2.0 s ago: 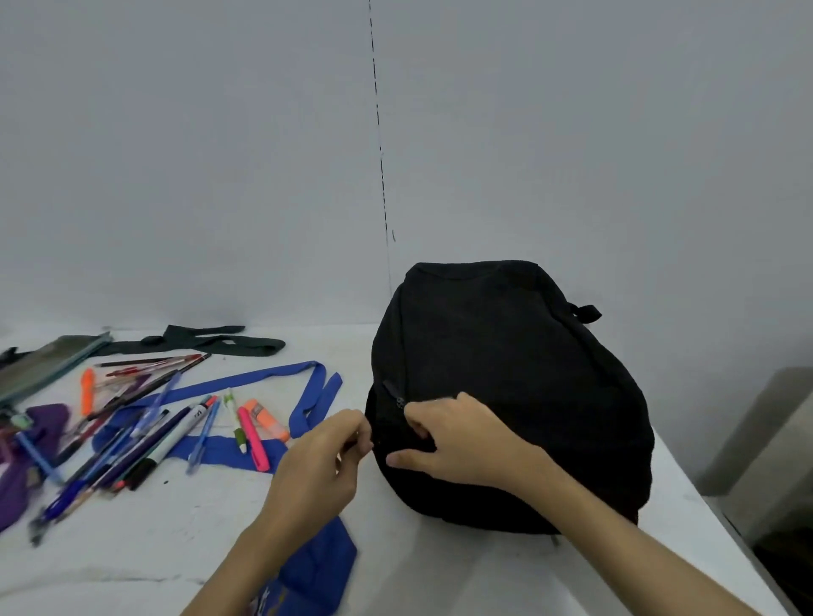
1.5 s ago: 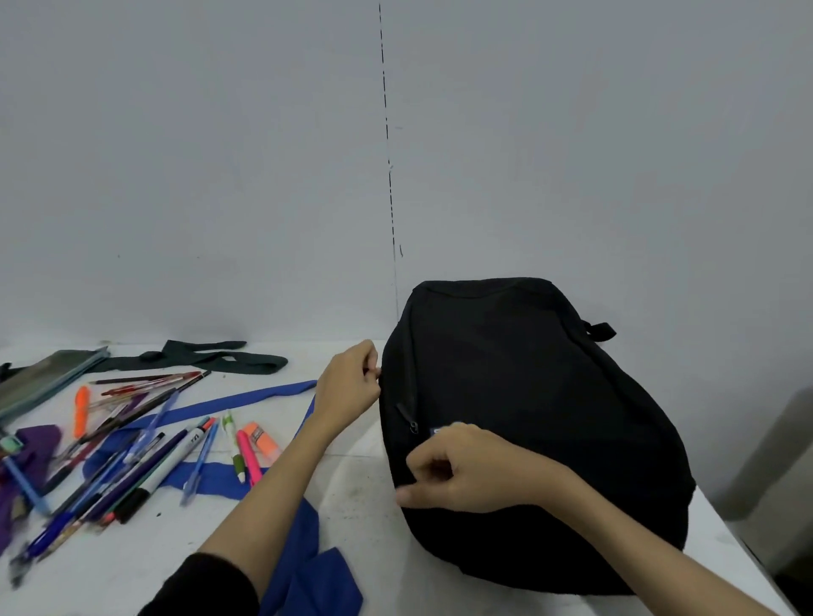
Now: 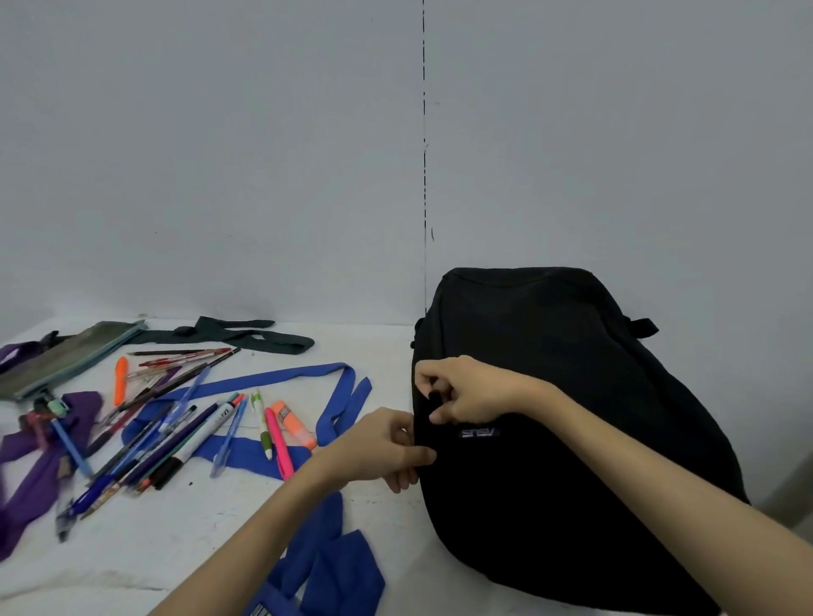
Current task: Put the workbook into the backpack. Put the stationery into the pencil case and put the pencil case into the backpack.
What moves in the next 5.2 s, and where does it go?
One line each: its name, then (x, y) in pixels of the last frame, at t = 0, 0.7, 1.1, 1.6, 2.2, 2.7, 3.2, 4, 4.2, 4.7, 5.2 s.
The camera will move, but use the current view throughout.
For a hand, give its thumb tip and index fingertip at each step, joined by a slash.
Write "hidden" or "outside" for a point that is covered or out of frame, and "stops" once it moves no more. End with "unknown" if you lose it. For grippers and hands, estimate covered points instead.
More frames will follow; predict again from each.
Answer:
black backpack: (572, 438) (552, 399) (532, 374) (557, 387) (566, 400) (507, 395) stops
translucent pencil case with blue zipper: (70, 357) (70, 357) (70, 357) (70, 357) (70, 357) (70, 357) (63, 349) (78, 332) (100, 362) (102, 435) (104, 419)
left hand: (433, 453)/(430, 448) (437, 340)/(424, 353) (411, 353)/(399, 363) (405, 355)/(396, 364) (389, 360)/(386, 384) (129, 366)/(122, 378) (75, 371)/(62, 350) (35, 296)/(37, 302) (83, 350)/(89, 335) (20, 424)/(168, 404) (62, 373)/(146, 400)
right hand: (430, 415)/(431, 398) (430, 298)/(434, 299) (441, 254)/(450, 255) (448, 324)/(432, 281) (442, 300)/(443, 295) (220, 355)/(225, 356) (108, 349)/(94, 339) (145, 314)/(138, 312) (182, 326)/(164, 326) (140, 366)/(172, 322) (141, 352)/(157, 356)

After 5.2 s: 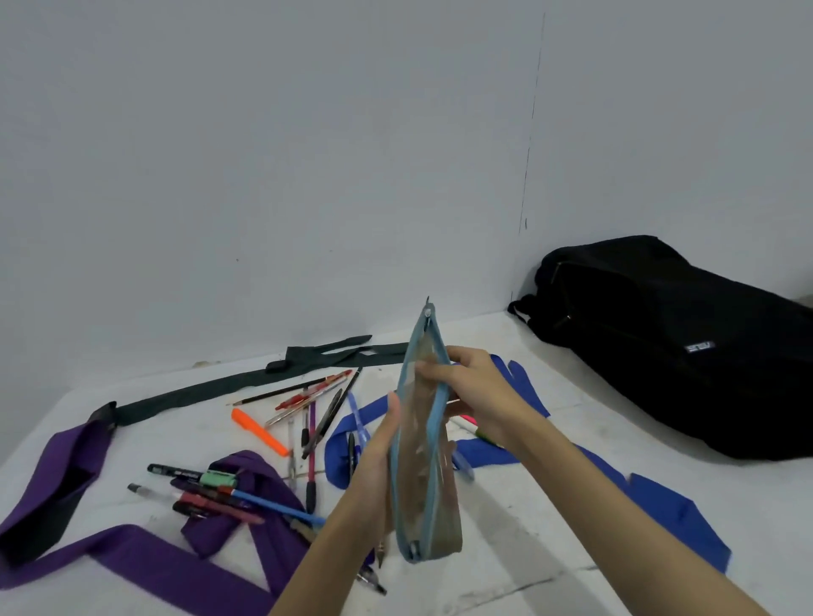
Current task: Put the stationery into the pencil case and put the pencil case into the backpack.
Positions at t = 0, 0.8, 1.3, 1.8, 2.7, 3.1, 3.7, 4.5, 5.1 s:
translucent pencil case with blue zipper: (423, 438) (424, 433) (419, 413) (383, 414) (378, 423) (383, 422) (385, 423) (370, 415) (366, 413)
pink highlighter: (498, 427) (498, 427) (498, 427) (498, 427) (474, 421) (400, 341) (370, 433) (358, 428) (346, 416)
white and green pen: (462, 423) (462, 423) (462, 423) (462, 423) (462, 423) (462, 423) (462, 423) (392, 345) (358, 428)
left hand: (399, 396)/(450, 409) (458, 416)/(441, 396) (393, 413)/(370, 367) (359, 405)/(384, 402) (369, 405)/(387, 405) (376, 402)/(381, 392) (376, 400)/(386, 397) (350, 393)/(363, 387) (343, 382)/(354, 397)
right hand: (415, 365)/(415, 368) (403, 392)/(409, 373) (411, 367)/(403, 353) (393, 364)/(398, 358) (480, 424)/(478, 415) (394, 323)/(409, 290) (440, 369)/(446, 373) (382, 340)/(394, 274) (427, 402)/(437, 404)

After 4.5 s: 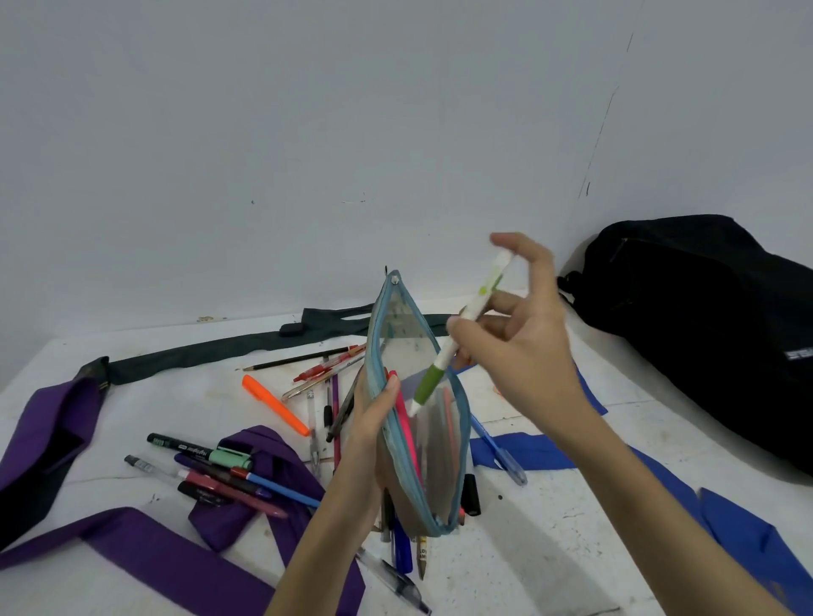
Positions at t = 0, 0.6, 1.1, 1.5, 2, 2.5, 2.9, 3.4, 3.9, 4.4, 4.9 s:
translucent pencil case with blue zipper: (414, 406) (407, 402) (400, 398) (397, 400) (389, 393) (395, 397) (400, 403) (400, 402) (389, 396) (372, 395) (367, 394)
pink highlighter: (404, 423) (386, 406) (377, 394) (377, 397) hidden hidden hidden hidden hidden hidden hidden
white and green pen: (462, 330) (397, 418) (390, 413) (386, 410) (380, 406) (384, 408) (387, 409) (390, 410) (377, 403) (364, 403) (357, 399)
translucent light blue pen: (495, 448) (495, 448) (519, 309) (394, 407) hidden hidden hidden hidden hidden hidden hidden
white marker with black cap: (469, 480) (469, 480) (469, 480) (469, 480) (463, 457) (508, 288) hidden hidden hidden hidden hidden
pale orange highlighter: (530, 406) (530, 406) (530, 406) (530, 406) (530, 406) (530, 406) (530, 406) (533, 398) (465, 267) (374, 415) (366, 410)
red and green pencils: hidden (441, 480) (441, 480) (441, 480) (441, 480) (441, 480) (441, 480) (441, 480) (441, 480) (441, 480) (459, 464)
left hand: (404, 385)/(403, 370) (393, 369)/(389, 380) (381, 367)/(372, 374) (382, 372)/(376, 357) (380, 381)/(385, 360) (378, 367)/(372, 362) (389, 378)/(387, 361) (373, 367)/(373, 378) (365, 359)/(366, 366) (353, 366)/(364, 358) (337, 370)/(353, 356)
right hand: (454, 324)/(483, 239) (473, 391)/(483, 394) (525, 289)/(545, 264) (394, 371)/(381, 318) (444, 412)/(469, 416) (536, 256)/(564, 231) (391, 334)/(388, 306) (513, 386)/(519, 379) (488, 241)/(509, 206) (428, 308)/(427, 315) (426, 421)/(456, 419)

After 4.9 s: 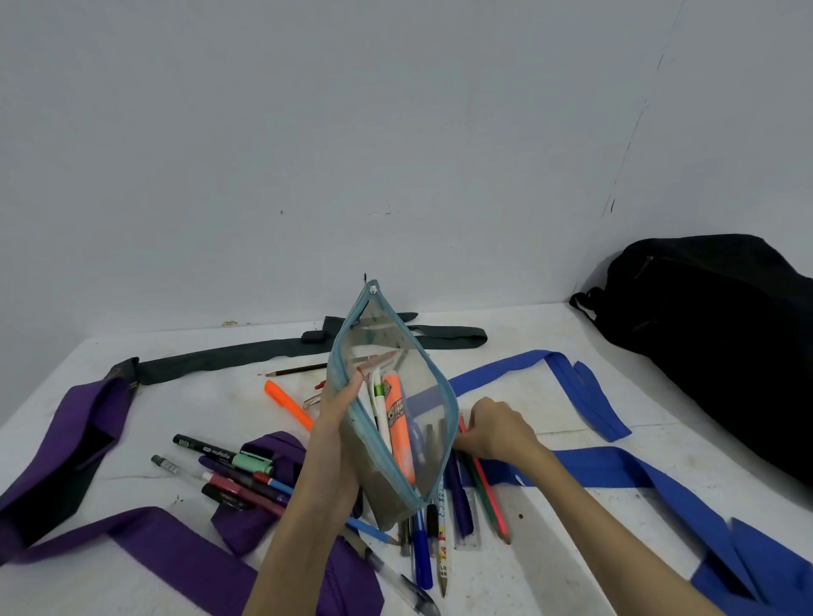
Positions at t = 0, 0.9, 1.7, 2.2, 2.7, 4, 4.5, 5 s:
translucent pencil case with blue zipper: (391, 405) (413, 414) (359, 397) (373, 402) (390, 409) (386, 406) (380, 405) (351, 398)
white and green pen: (381, 410) (404, 411) hidden hidden hidden hidden hidden hidden
pale orange highlighter: (398, 423) (419, 418) (374, 421) (384, 425) (404, 449) hidden hidden hidden
red and green pencils: (483, 480) (433, 359) (350, 404) (356, 407) (371, 404) (365, 404) (357, 405) (325, 398)
dark purple pen: (459, 493) (459, 493) (459, 493) (441, 469) hidden (357, 426) (360, 426) (340, 421)
clear ruler: (467, 527) (467, 527) (467, 527) (467, 527) (467, 527) (482, 340) (379, 398) (347, 396)
white patterned pencil: (442, 540) (442, 540) (442, 540) (442, 540) (442, 540) (442, 540) (442, 540) (438, 509)
left hand: (364, 381)/(378, 367) (405, 382)/(403, 367) (335, 371)/(358, 357) (346, 375)/(373, 369) (373, 377)/(385, 363) (364, 382)/(375, 360) (362, 378)/(372, 359) (325, 375)/(347, 364)
right hand: (446, 434)/(477, 433) (430, 319)/(436, 330) (441, 401)/(457, 409) (441, 421)/(453, 436) (404, 326)/(411, 341) (509, 303)/(503, 331) (385, 327)/(410, 366) (425, 454)/(444, 462)

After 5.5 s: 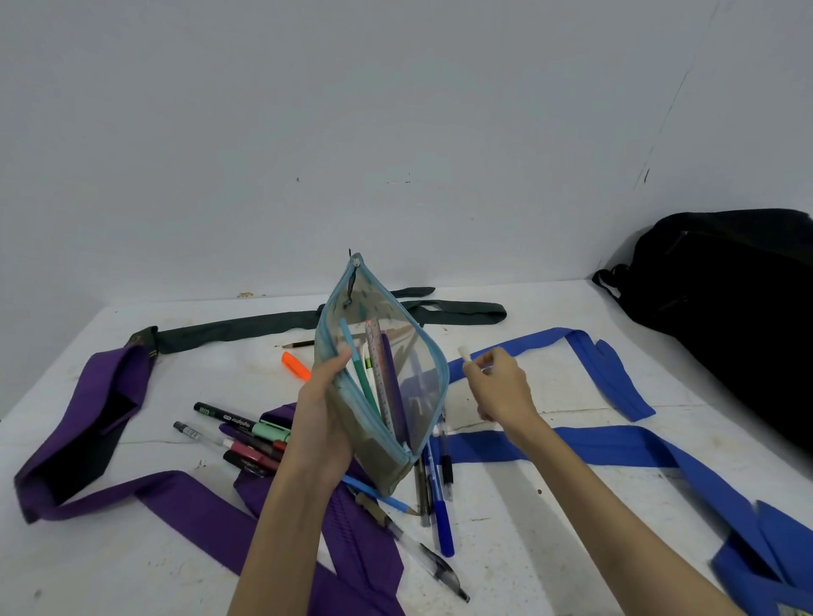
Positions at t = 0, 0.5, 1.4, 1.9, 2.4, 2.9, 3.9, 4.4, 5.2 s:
translucent pencil case with blue zipper: (380, 375) (379, 374) (402, 381) (353, 397) (364, 426) (376, 382) (352, 397) (375, 401) (340, 393)
dark purple pen: (394, 389) (394, 388) (416, 407) (369, 411) (382, 451) (387, 405) (365, 416) (382, 417) (352, 401)
clear ruler: (379, 371) (379, 370) (360, 381) (348, 387) (360, 424) (366, 377) (349, 393) (361, 381) hidden
white patterned pencil: (475, 372) (465, 367) (410, 303) hidden hidden hidden hidden hidden hidden
clear pen with black cap: (445, 451) (449, 422) (384, 409) (336, 399) (349, 440) (359, 401) (333, 411) hidden hidden
blue ballpoint with dark blue cap: (437, 495) (437, 495) (437, 495) (437, 495) (442, 524) (442, 274) (322, 408) (340, 406) (305, 392)
olive gray pen: (423, 493) (423, 493) (423, 493) (423, 493) (423, 493) (423, 493) (434, 482) (394, 344) (340, 415)
pale blue and white pen: hidden hidden hidden (429, 410) (429, 410) (429, 410) (429, 410) (426, 398) (423, 381)
left hand: (355, 348)/(373, 337) (355, 349)/(372, 335) (380, 350)/(387, 329) (324, 367)/(347, 352) (351, 399)/(365, 382) (359, 384)/(370, 355) (324, 383)/(352, 366) (355, 387)/(367, 357) (318, 380)/(334, 353)
right hand: (465, 358)/(471, 367) (446, 374)/(457, 393) (406, 261)/(406, 269) (426, 316)/(430, 337) (411, 456)/(441, 448) (491, 253)/(503, 261) (408, 427)/(433, 435) (403, 315)/(409, 338) (419, 389)/(432, 391)

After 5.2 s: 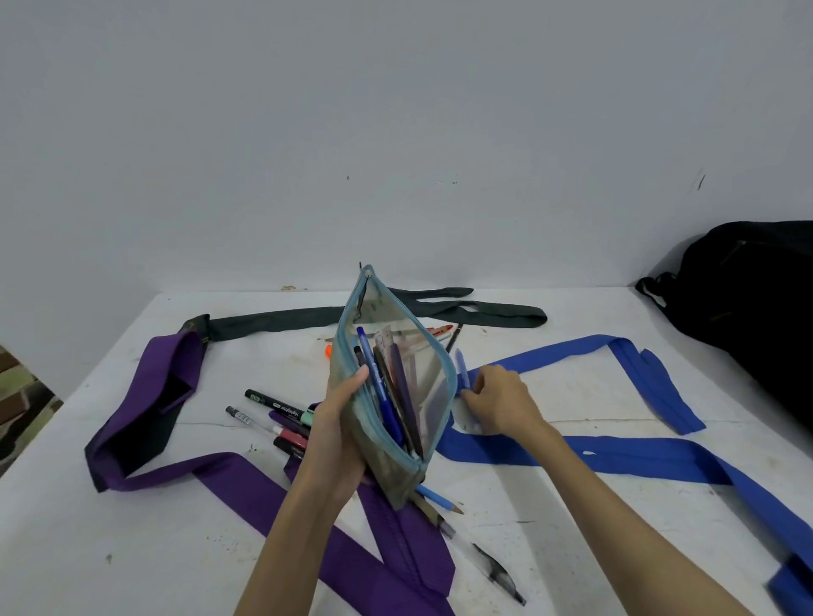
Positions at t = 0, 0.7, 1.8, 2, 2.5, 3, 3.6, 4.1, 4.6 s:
translucent pencil case with blue zipper: (390, 387) (386, 388) (405, 420) (417, 398) (386, 372) (391, 376) (381, 375) (358, 371) (363, 371)
dark purple pen: (405, 396) (398, 366) hidden hidden (400, 352) (402, 357) (384, 354) (370, 351) (372, 351)
blue ballpoint with dark blue cap: (380, 385) (377, 386) (390, 413) (403, 380) (377, 355) (377, 355) (368, 351) (339, 348) (342, 348)
pale blue and white pen: (464, 381) (398, 388) (407, 405) (426, 397) (398, 380) (400, 381) (386, 347) (370, 375) (374, 375)
clear pen with black grip and clip: (483, 561) (483, 561) (431, 394) hidden hidden hidden hidden hidden hidden
dark gray pen: hidden hidden hidden hidden hidden (470, 302) (408, 384) hidden hidden
black pencil: (453, 338) (453, 338) (453, 338) (453, 338) (453, 338) (453, 338) (445, 352) (438, 363) (468, 276)
left hand: (372, 374)/(383, 349) (373, 371)/(386, 353) (389, 397)/(398, 373) (400, 373)/(413, 360) (371, 350)/(390, 348) (370, 352)/(383, 342) (368, 348)/(376, 334) (335, 349)/(359, 348) (340, 350)/(358, 343)
right hand: (460, 389)/(472, 392) (399, 334)/(416, 349) (423, 333)/(437, 357) (433, 303)/(444, 337) (420, 368)/(438, 372) (463, 307)/(460, 319) (377, 355)/(403, 367) (435, 333)/(453, 352) (467, 275)/(470, 282)

